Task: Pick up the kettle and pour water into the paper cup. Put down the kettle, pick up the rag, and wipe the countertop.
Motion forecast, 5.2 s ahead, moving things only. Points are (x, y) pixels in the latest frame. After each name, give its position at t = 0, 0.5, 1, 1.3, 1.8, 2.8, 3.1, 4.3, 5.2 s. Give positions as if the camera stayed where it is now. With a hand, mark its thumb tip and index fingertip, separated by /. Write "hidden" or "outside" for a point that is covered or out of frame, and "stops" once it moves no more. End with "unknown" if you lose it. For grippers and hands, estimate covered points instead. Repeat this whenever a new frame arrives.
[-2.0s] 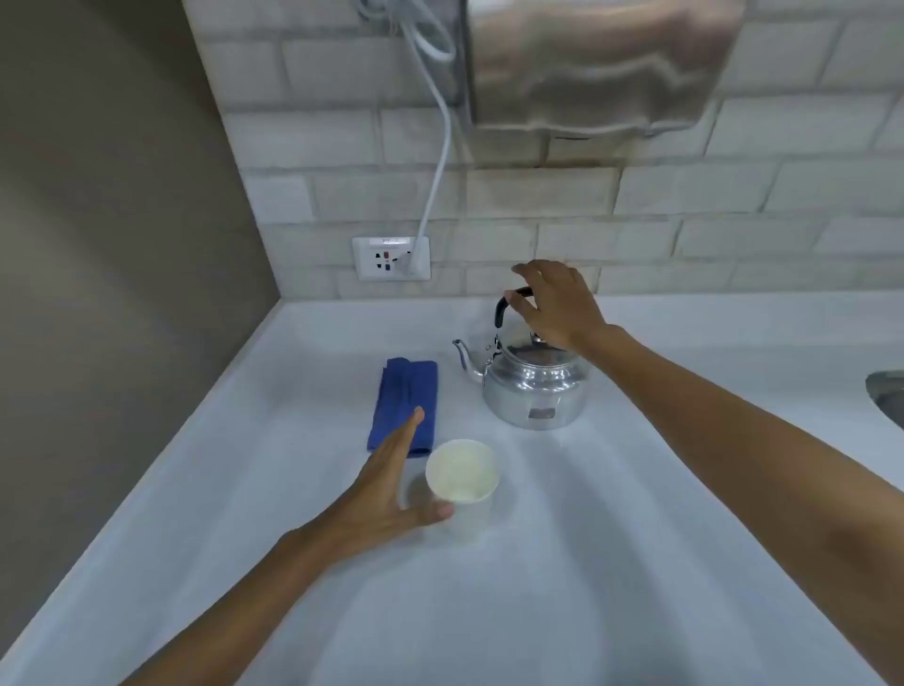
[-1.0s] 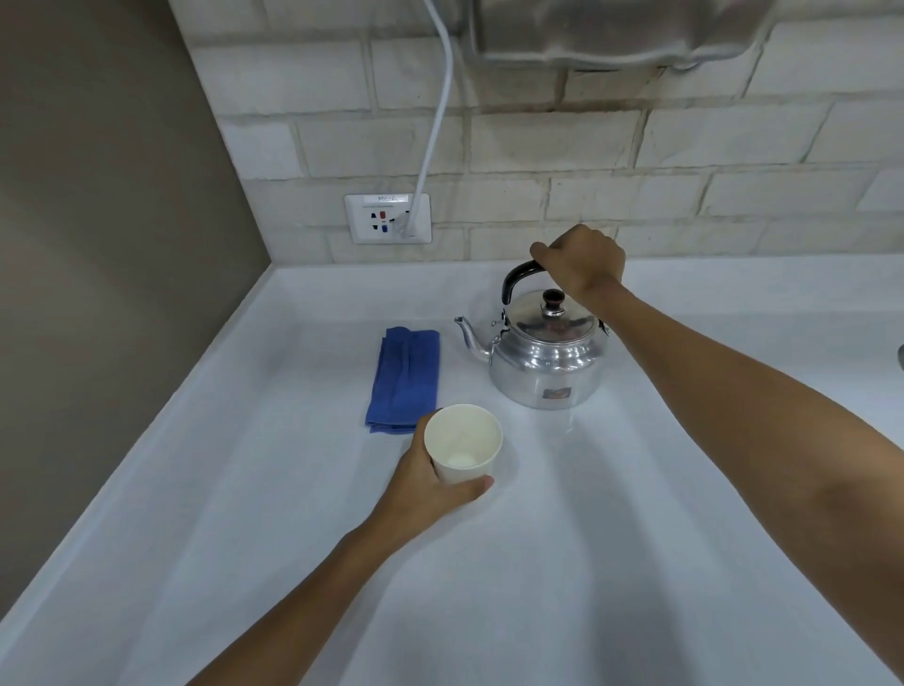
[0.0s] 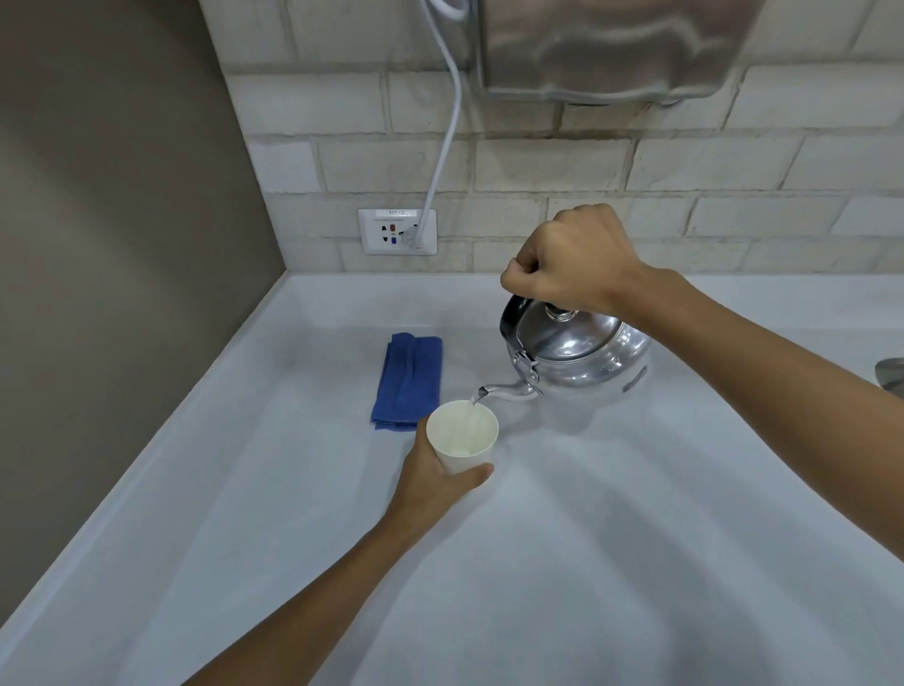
silver kettle with black handle: (579, 344) (579, 343) (581, 340) (581, 341) (579, 336) (590, 336) (591, 335) (548, 354) (535, 357)
left hand: (492, 468)/(449, 415) (492, 468)/(451, 415) (491, 468)/(449, 415) (489, 468)/(451, 416) (490, 469)/(450, 415) (491, 468)/(452, 414) (491, 469)/(452, 415) (494, 468)/(451, 414) (475, 502)/(447, 422)
right hand: (527, 263)/(562, 267) (520, 269)/(551, 269) (520, 267)/(549, 267) (519, 266)/(548, 269) (516, 262)/(546, 265) (524, 257)/(556, 261) (525, 257)/(555, 262) (554, 250)/(565, 272) (533, 243)/(546, 263)

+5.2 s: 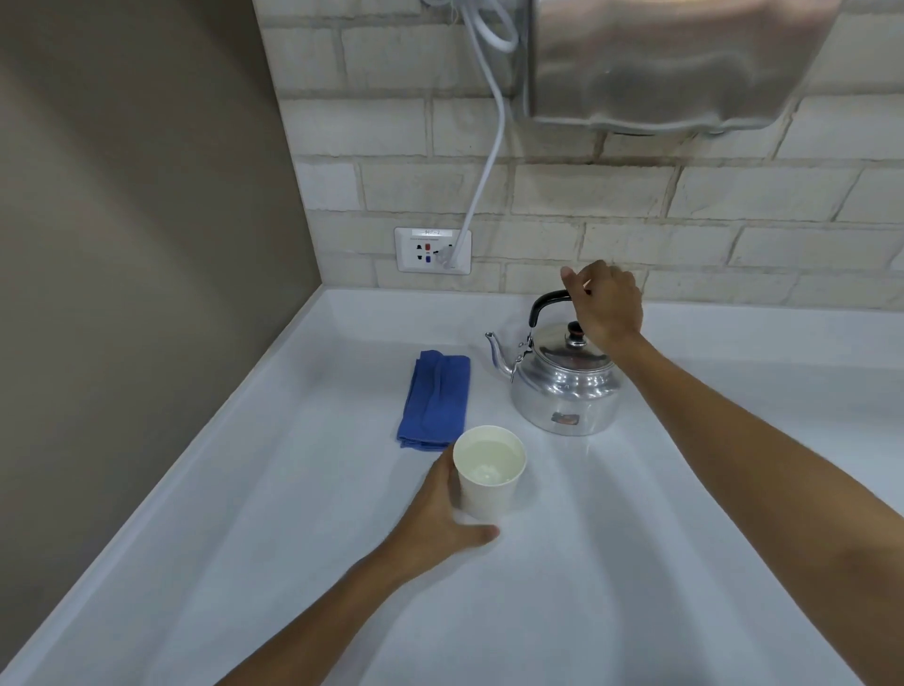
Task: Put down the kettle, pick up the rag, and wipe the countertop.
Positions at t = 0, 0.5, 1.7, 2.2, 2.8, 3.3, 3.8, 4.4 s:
folded blue rag: (435, 400) (441, 401) (415, 480) (381, 585) (414, 634) (488, 643) (478, 651) (638, 569)
left hand: (500, 532)/(475, 446) (438, 392)/(424, 362) (423, 477)/(426, 438) (388, 576)/(390, 526) (410, 639)/(411, 592) (523, 675)/(509, 609) (397, 518)/(380, 478) (396, 520)/(376, 477)
right hand: (570, 268)/(582, 289) (599, 444)/(626, 423) (592, 446)/(626, 423) (593, 448)/(625, 426) (593, 448)/(625, 425) (594, 447)/(626, 426) (459, 622)/(484, 579) (623, 555)/(636, 502)

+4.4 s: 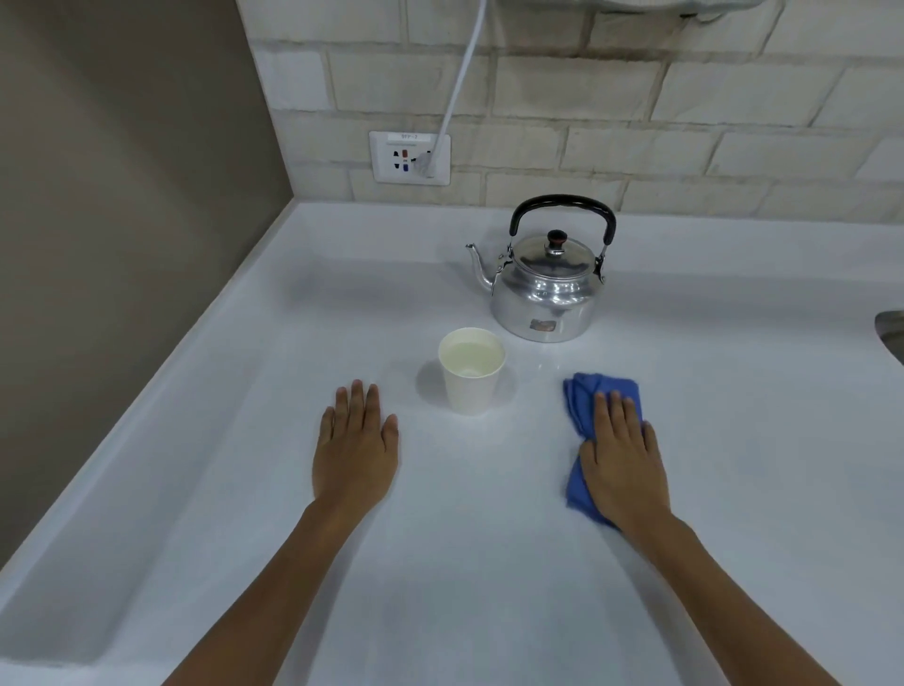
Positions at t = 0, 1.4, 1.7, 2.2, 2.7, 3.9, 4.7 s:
folded blue rag: (603, 447) (525, 485) (565, 482) (475, 523) (456, 519) (402, 364) (402, 311)
left hand: (385, 417)/(364, 381) (385, 418)/(366, 381) (384, 417)/(365, 381) (385, 421)/(365, 382) (463, 507)/(458, 502) (418, 361)/(418, 330) (417, 310)/(418, 287)
right hand: (591, 437)/(604, 394) (511, 498)/(513, 458) (557, 478)/(553, 431) (490, 468)/(484, 424) (547, 382)/(553, 357) (533, 384)/(547, 349) (532, 382)/(547, 346)

